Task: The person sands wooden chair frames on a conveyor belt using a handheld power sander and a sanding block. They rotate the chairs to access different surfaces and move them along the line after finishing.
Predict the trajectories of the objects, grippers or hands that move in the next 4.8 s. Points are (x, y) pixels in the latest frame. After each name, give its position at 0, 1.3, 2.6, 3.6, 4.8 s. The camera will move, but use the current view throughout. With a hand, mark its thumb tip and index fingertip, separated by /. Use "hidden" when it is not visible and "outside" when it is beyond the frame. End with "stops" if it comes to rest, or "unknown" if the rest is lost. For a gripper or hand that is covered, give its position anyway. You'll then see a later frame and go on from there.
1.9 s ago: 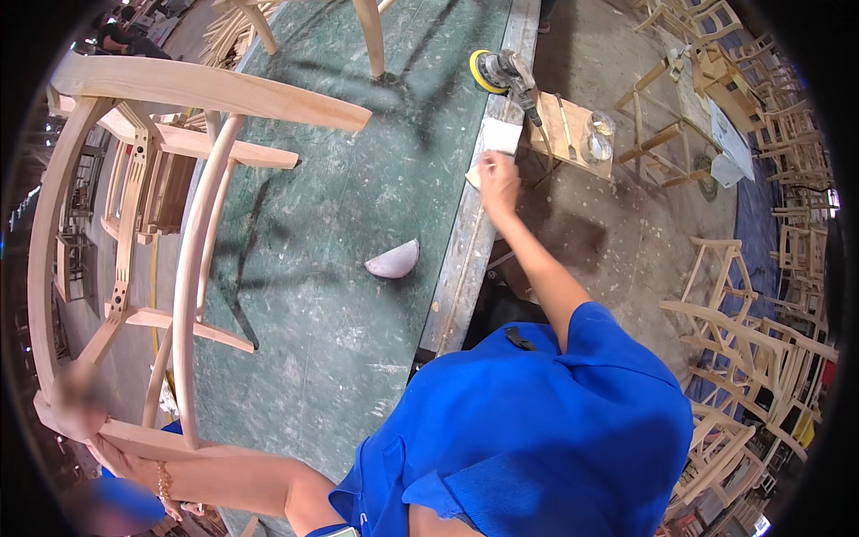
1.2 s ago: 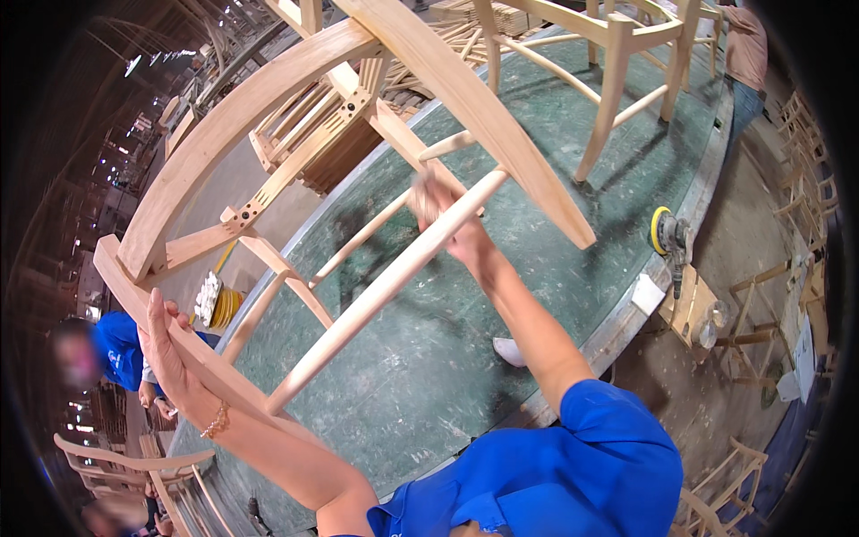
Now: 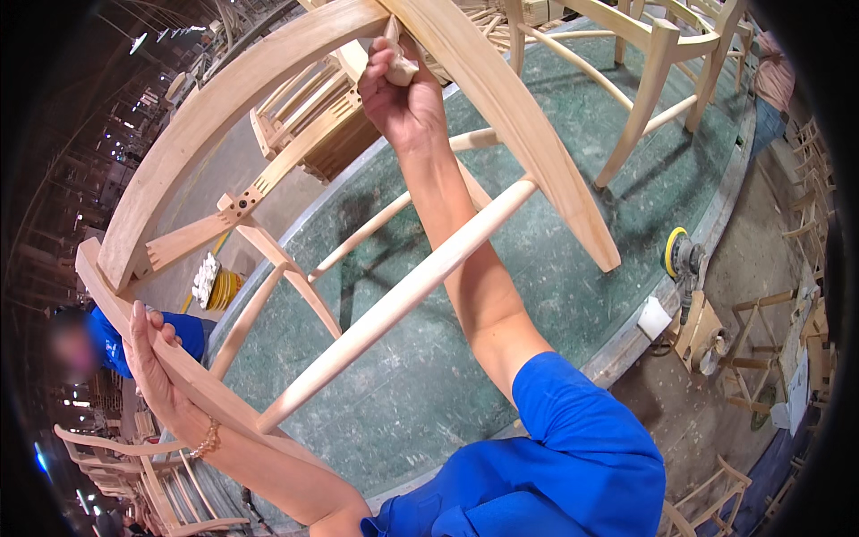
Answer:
wooden chair frame: (309, 181) (313, 180) (298, 173) (260, 264) (396, 336)
beige lump of wood filler: (399, 64) (387, 90) (377, 82) (597, 355) (614, 347)
left hand: (136, 306)/(141, 309) (137, 303)/(141, 304) (140, 289)/(144, 294) (157, 318)/(159, 316) (328, 500)/(312, 459)
right hand: (411, 39)/(386, 39) (372, 56)/(385, 13) (380, 70)/(384, 8) (602, 345)/(624, 319) (418, 483)/(413, 444)

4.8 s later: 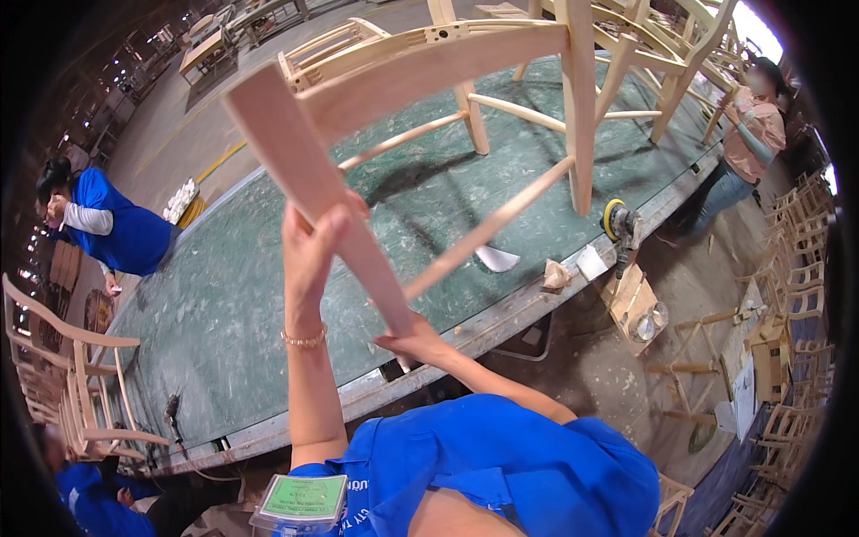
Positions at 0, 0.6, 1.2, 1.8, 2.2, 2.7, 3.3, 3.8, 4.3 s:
wooden chair frame: (423, 121) (507, 120) (409, 145) (392, 76) (401, 101) (462, 76) (464, 48) (442, 43) (471, 54)
left hand: (338, 202)/(329, 185) (340, 186)/(337, 176) (264, 344)/(240, 322) (450, 214)/(400, 172) (381, 198)/(357, 193) (382, 161)/(362, 161) (360, 68)/(349, 82) (316, 42)/(324, 65) (315, 49)/(325, 76)
right hand: (376, 342)/(378, 301) (594, 308)/(605, 306) (560, 298)/(562, 299) (455, 295)/(500, 191) (557, 199)/(573, 185) (638, 145)/(640, 128) (615, 55)/(621, 48) (612, 95)/(609, 97) (632, 125)/(632, 114)

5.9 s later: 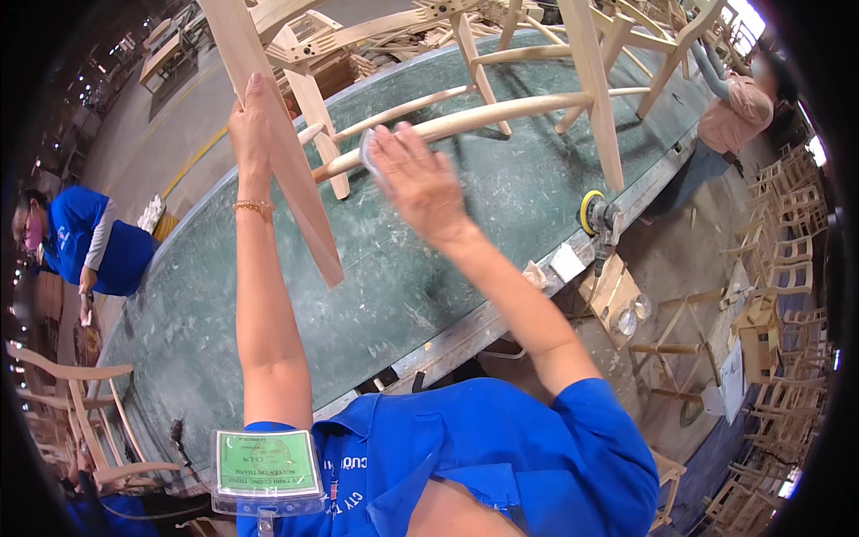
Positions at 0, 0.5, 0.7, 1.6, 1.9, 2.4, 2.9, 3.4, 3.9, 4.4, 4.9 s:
wooden chair frame: (389, 67) (389, 58) (393, 56) (409, 50) (403, 43) (380, 52) (294, 67) stops
power sander with yellow disc: (599, 215) (599, 215) (599, 215) (599, 215) (599, 215) (540, 184) (279, 110) (282, 115) (317, 110) (312, 148) (296, 120)
half-round sanding pad: (374, 156) (458, 122) (360, 149) (607, 211) (604, 215) (560, 174) (306, 98) (300, 106) (336, 98) (319, 150) (301, 121)
left hand: (260, 73)/(273, 92) (253, 74)/(266, 90) (261, 67)/(273, 84) (267, 72)/(280, 93) (269, 88)/(279, 106) (286, 93)/(295, 103) (309, 69)/(299, 83) (304, 58)/(298, 72) (305, 53)/(296, 66) (301, 56)/(299, 73) (303, 65)/(298, 80)
right hand: (392, 176)/(375, 143) (458, 145)/(444, 115) (395, 161)/(376, 133) (606, 201)/(614, 187) (591, 217)/(609, 198) (544, 183)/(555, 165) (328, 110)/(292, 91) (319, 108)/(280, 116) (347, 118)/(322, 101) (338, 164)/(298, 154) (310, 139)/(281, 119)

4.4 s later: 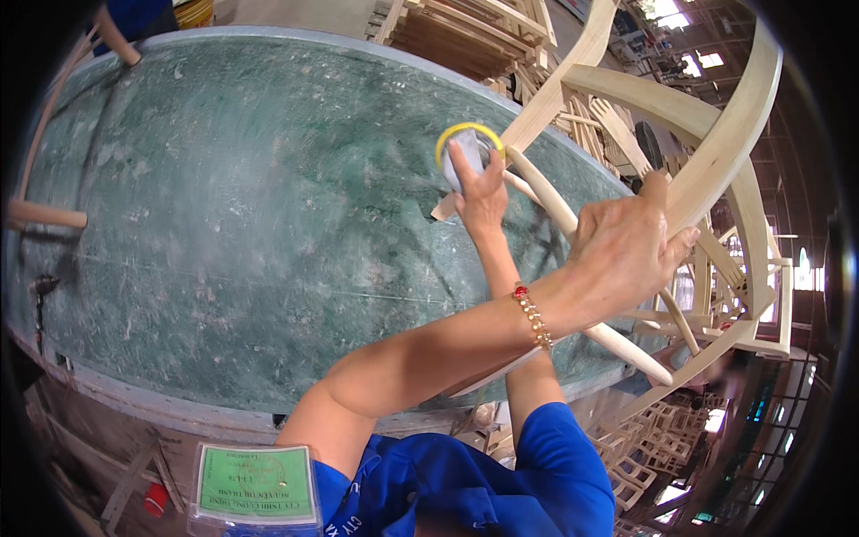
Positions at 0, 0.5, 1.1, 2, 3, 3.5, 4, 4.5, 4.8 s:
wooden chair frame: (658, 188) (664, 203) (663, 189) (656, 188) (691, 218) (713, 266) (652, 255) (650, 256) (648, 215)
power sander with yellow disc: (470, 156) (491, 114) (522, 190) (540, 130) (473, 286) (441, 350) (439, 342) stops
half-round sanding pad: (463, 154) (487, 114) (510, 203) (536, 132) (502, 311) (482, 380) (503, 431) (519, 474) (525, 439)
left hand: (687, 237)/(650, 209) (677, 244)/(643, 215) (679, 247)/(645, 217) (679, 257)/(644, 221) (679, 249)/(641, 227) (640, 305)/(621, 279) (565, 285)/(558, 251) (532, 214)/(524, 195) (436, 240)/(416, 196)
right hand: (465, 192)/(455, 146) (473, 139)/(489, 96) (521, 233)/(510, 190) (544, 156)/(520, 121) (500, 317)/(513, 286) (479, 348)/(460, 328) (468, 431)/(477, 402) (512, 478)/(517, 455) (523, 451)/(513, 419)

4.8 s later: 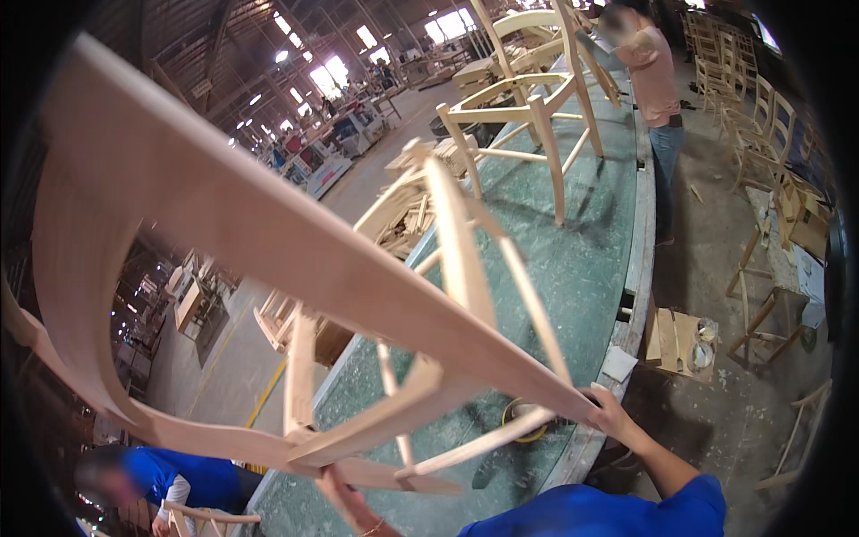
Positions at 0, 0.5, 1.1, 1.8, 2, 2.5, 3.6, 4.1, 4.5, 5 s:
wooden chair frame: (336, 336) (273, 351) (291, 396) (298, 390) (294, 383) (296, 362) (299, 360) (300, 369) (295, 366) (295, 364)
power sander with yellow disc: (528, 419) (528, 419) (535, 410) (370, 500) (358, 502) (445, 400) (327, 283) (358, 252) (401, 296) (401, 274)
half-round sanding pad: (591, 396) (493, 317) (533, 397) (351, 445) (336, 446) (406, 398) (304, 298) (326, 272) (373, 322) (368, 300)
left hand: (321, 460)/(324, 452) (222, 477)/(231, 458) (194, 443)/(213, 424) (190, 424)/(212, 411) (187, 420)/(211, 412) (212, 398)/(221, 397) (224, 390)/(231, 386) (206, 385)/(217, 382) (217, 394)/(226, 390) (218, 395)/(226, 389)
right hand: (584, 412)/(573, 399) (512, 314)/(498, 324) (543, 419)/(525, 385) (392, 494)/(350, 456) (375, 495)/(334, 456) (449, 418)/(397, 421) (329, 300)/(320, 309) (361, 275)/(333, 297) (398, 321)/(379, 338) (402, 303)/(373, 322)

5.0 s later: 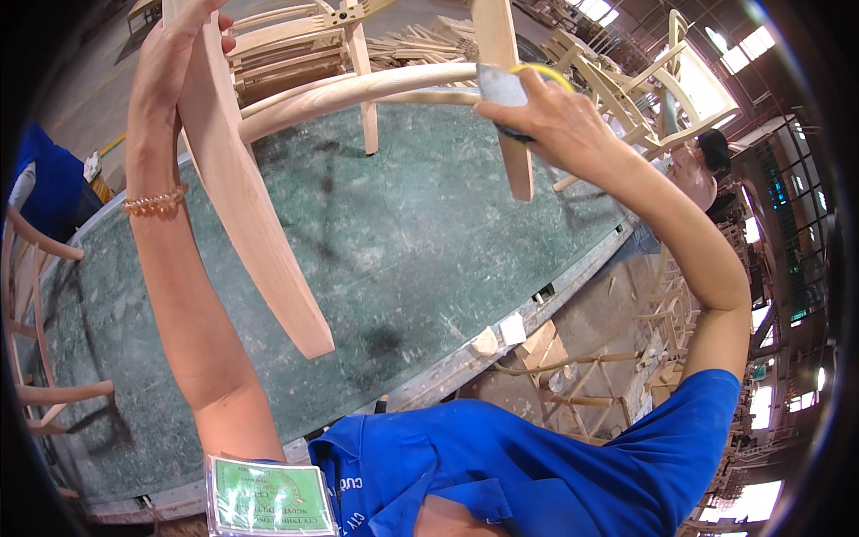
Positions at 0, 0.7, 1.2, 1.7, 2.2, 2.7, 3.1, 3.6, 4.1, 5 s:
wooden chair frame: (349, 54) (351, 63) (350, 44) (357, 15) (350, 16) (343, 10) outside outside outside outside
power sander with yellow disc: (529, 102) (476, 44) (559, 72) (539, 166) (442, 314) (407, 346) (411, 349) (413, 348) (430, 361) (430, 361)
half-round sanding pad: (499, 86) (459, 18) (512, 56) (470, 169) (432, 281) (402, 323) (403, 323) (405, 319) (414, 292) (311, 277)
left hand: (219, 0)/(213, 16) (227, 3)/(222, 18) outside/(220, 13) outside/(219, 10) (233, 13)/(227, 25) (232, 71)/(233, 82) (242, 111)/(235, 107) (237, 97)/(234, 93) (249, 115)/(242, 110) (267, 154)/(246, 141)
right hand: (519, 121)/(482, 104) (473, 40)/(447, 29) (524, 92)/(488, 69) (498, 188)/(460, 179) (436, 323)/(417, 280) (398, 358)/(394, 323) (396, 356)/(393, 321) (396, 356)/(394, 322) (401, 305)/(409, 276) (280, 320)/(279, 248)

